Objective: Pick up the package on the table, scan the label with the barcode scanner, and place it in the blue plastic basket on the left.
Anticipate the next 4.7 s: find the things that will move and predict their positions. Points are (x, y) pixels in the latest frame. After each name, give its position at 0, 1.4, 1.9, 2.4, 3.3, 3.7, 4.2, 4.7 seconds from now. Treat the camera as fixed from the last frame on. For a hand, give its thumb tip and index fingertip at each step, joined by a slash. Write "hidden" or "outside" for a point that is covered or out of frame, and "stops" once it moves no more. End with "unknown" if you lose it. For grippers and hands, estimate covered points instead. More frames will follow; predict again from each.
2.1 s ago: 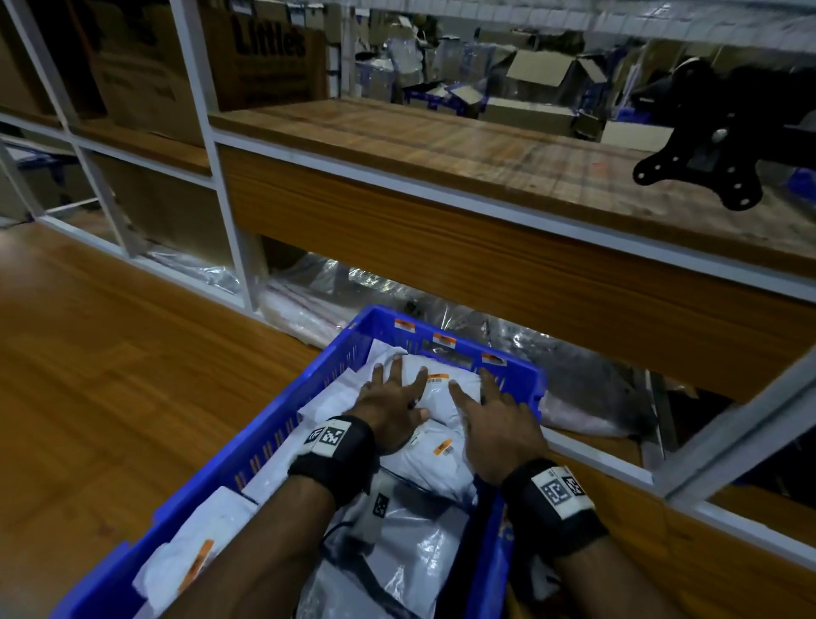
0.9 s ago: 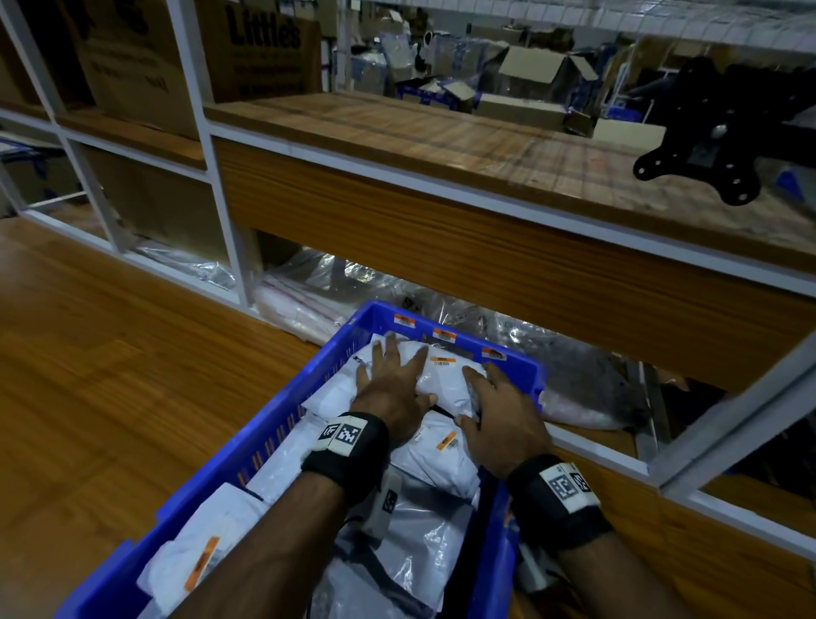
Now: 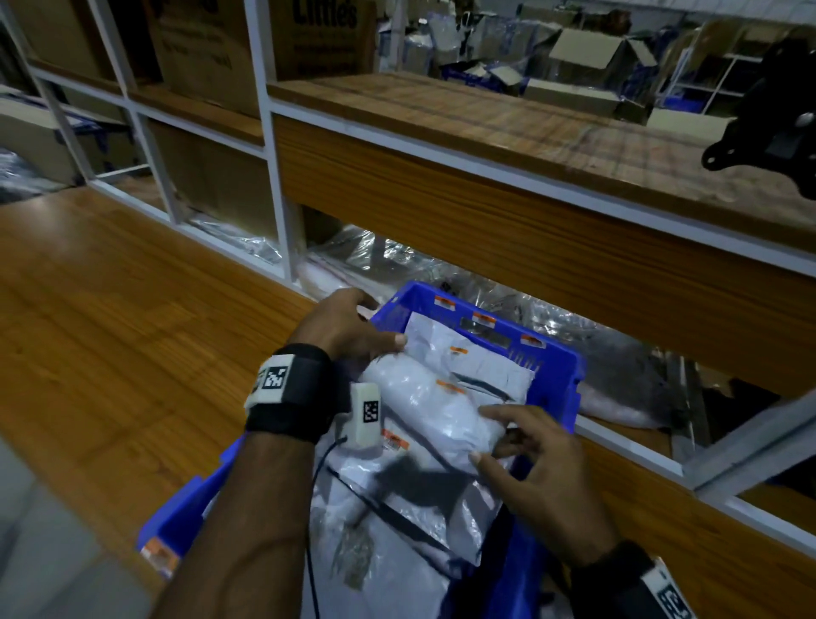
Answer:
left hand: (403, 343)/(373, 309) outside outside outside outside outside outside outside
right hand: (476, 463)/(477, 420) outside outside outside outside outside outside outside

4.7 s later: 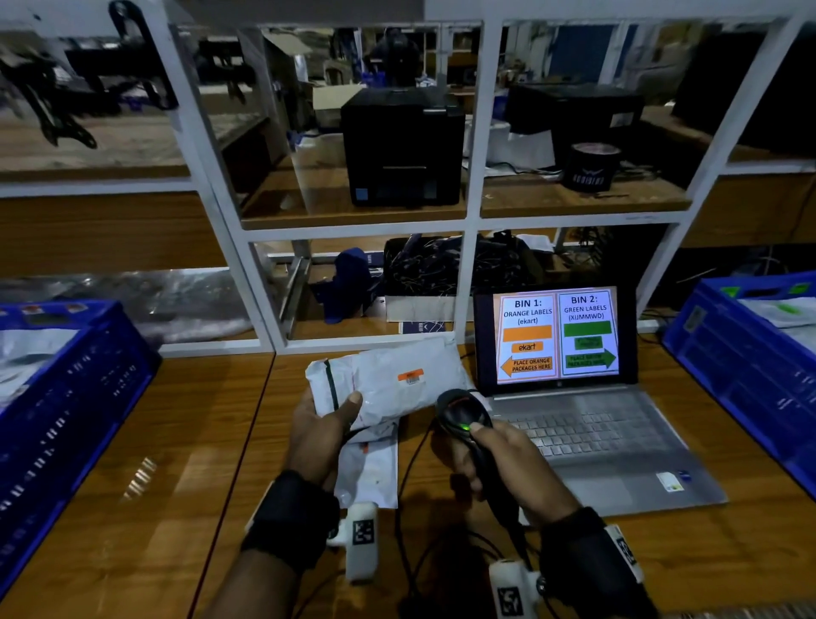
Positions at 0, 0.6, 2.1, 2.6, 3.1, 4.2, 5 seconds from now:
plump white mailer with black stripe: (390, 380) (386, 382) (362, 402) (265, 434) outside outside outside
black handheld barcode scanner: (469, 428) (445, 421) (471, 477) hidden hidden hidden hidden
left hand: (357, 400)/(354, 375) (352, 400)/(348, 377) (329, 426)/(317, 401) (179, 464)/(170, 444) outside outside outside
right hand: (472, 426)/(466, 446) (446, 418)/(441, 441) (471, 506)/(472, 480) (360, 468)/(380, 418) outside outside outside

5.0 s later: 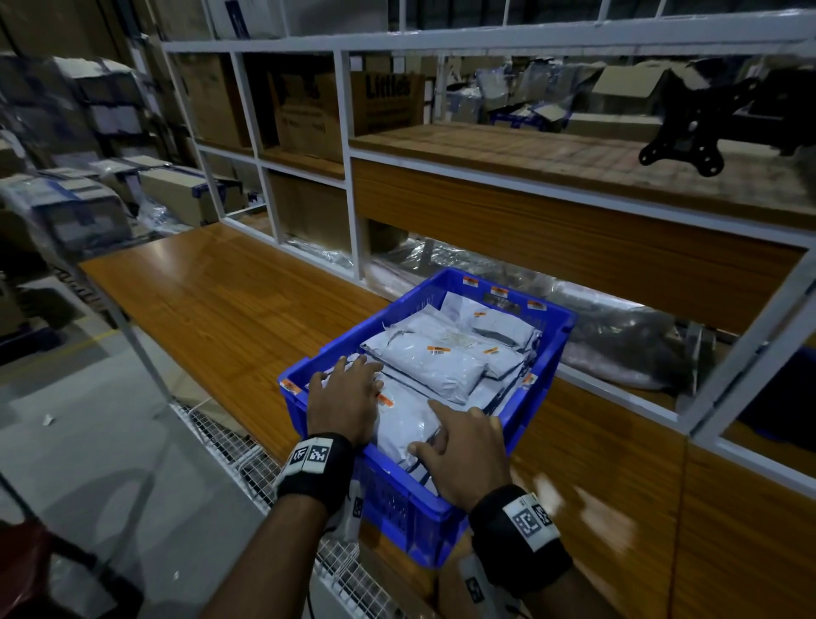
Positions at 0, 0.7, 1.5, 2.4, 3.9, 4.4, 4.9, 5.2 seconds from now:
plump white mailer with black stripe: (398, 413) (358, 403) stops
left hand: (373, 382)/(381, 366) (470, 405)/(475, 388) outside outside/(752, 614) outside outside outside outside
right hand: (407, 437)/(428, 396) (533, 449)/(526, 431) outside outside outside outside outside outside

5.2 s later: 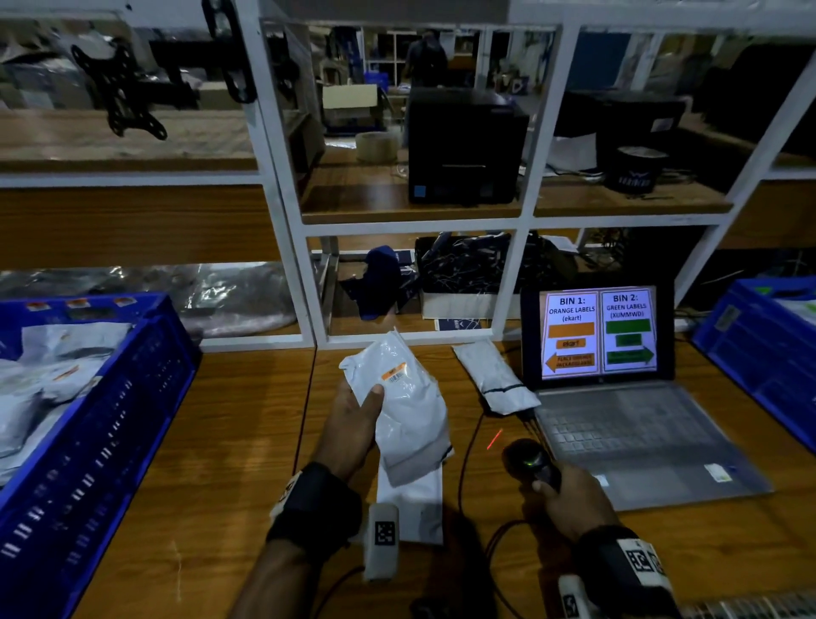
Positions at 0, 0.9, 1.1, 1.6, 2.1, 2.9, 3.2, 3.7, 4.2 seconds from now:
crinkled white mailer with black stripe: (402, 406) (399, 405) (398, 405) (398, 405) (396, 406) (190, 412) (32, 443) outside outside
black handheld barcode scanner: (530, 465) (447, 417) (446, 417) (445, 415) (508, 448) (501, 475) stops
left hand: (380, 385)/(380, 363) (391, 392)/(380, 365) (392, 392)/(383, 365) (391, 393)/(381, 365) (379, 388)/(366, 362) (128, 407)/(118, 384) outside outside outside
right hand: (534, 484)/(540, 481) (454, 420)/(451, 455) (452, 420)/(451, 453) (453, 418)/(451, 452) (507, 470)/(510, 471) (265, 437)/(294, 388) (99, 477)/(114, 400) outside (54, 355)/(26, 354)

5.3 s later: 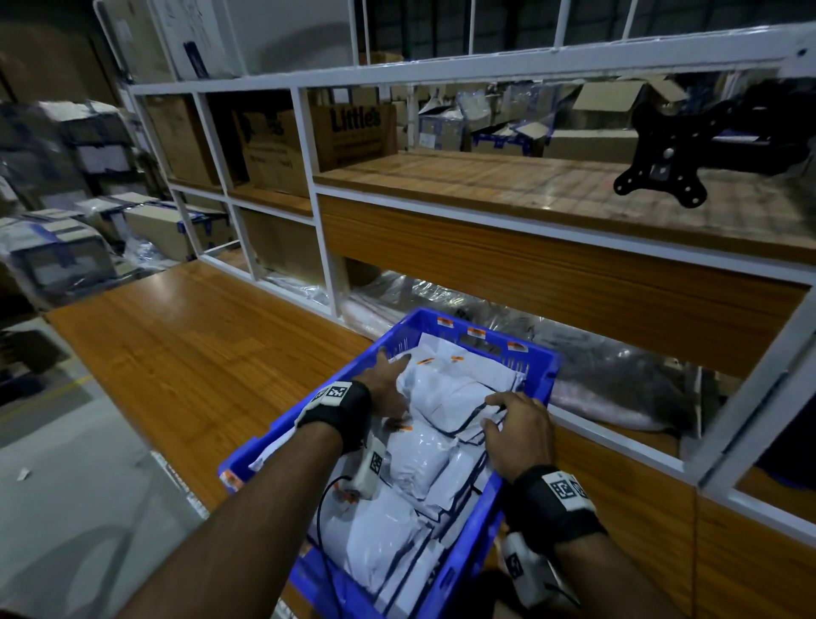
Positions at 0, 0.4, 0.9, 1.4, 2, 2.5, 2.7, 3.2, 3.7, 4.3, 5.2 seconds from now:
left hand: (409, 410)/(413, 361) (415, 421)/(421, 397) (416, 402)/(422, 379) (568, 380)/(562, 363) outside outside outside outside outside outside unknown
right hand: (483, 422)/(486, 403) (486, 404)/(490, 402) (481, 406)/(492, 405) (583, 479)/(588, 472) outside outside outside outside outside outside unknown

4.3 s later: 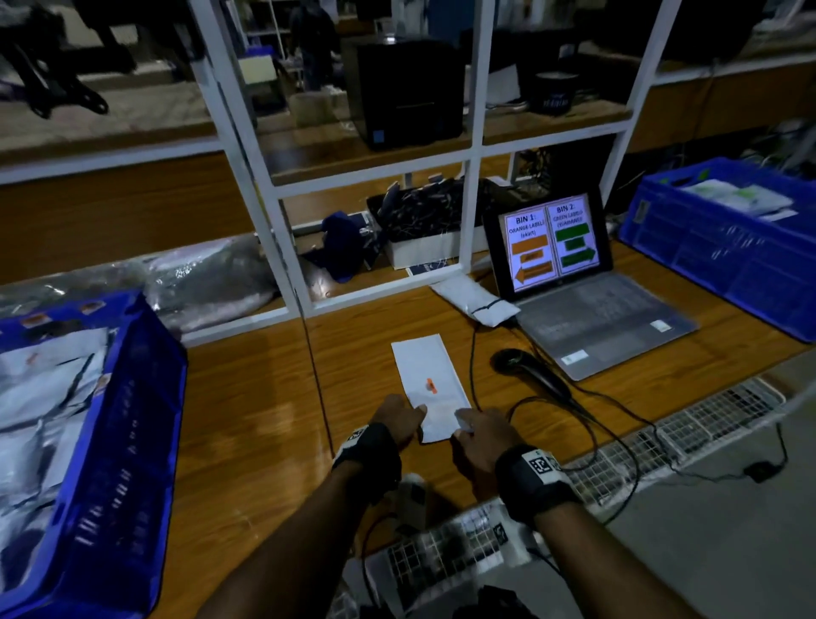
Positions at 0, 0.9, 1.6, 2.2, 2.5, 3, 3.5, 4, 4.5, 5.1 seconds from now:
flat white mailer with orange label: (431, 385) (468, 314) (445, 350) (415, 335) (403, 328) (397, 325) (394, 329) (394, 328) (392, 326) (381, 327)
black handheld barcode scanner: (528, 371) (528, 371) (528, 371) (510, 365) (517, 338) (484, 335) (466, 344) (466, 344) (466, 343) (513, 358)
left hand: (424, 404)/(417, 418) (521, 351)/(509, 332) (448, 365)/(430, 356) (421, 350)/(394, 343) (398, 344)/(380, 336) (396, 341)/(376, 332) (394, 347)/(375, 339) (396, 346)/(377, 336) (395, 345)/(376, 334) (392, 345)/(364, 342)
right hand: (458, 427)/(460, 414) (546, 331)/(551, 317) (597, 343)/(590, 340) (525, 358)/(531, 365) (534, 331)/(548, 350) (505, 327)/(501, 348) (487, 336)/(484, 355) (484, 336)/(484, 358) (488, 334)/(484, 354) (533, 370)/(530, 369)

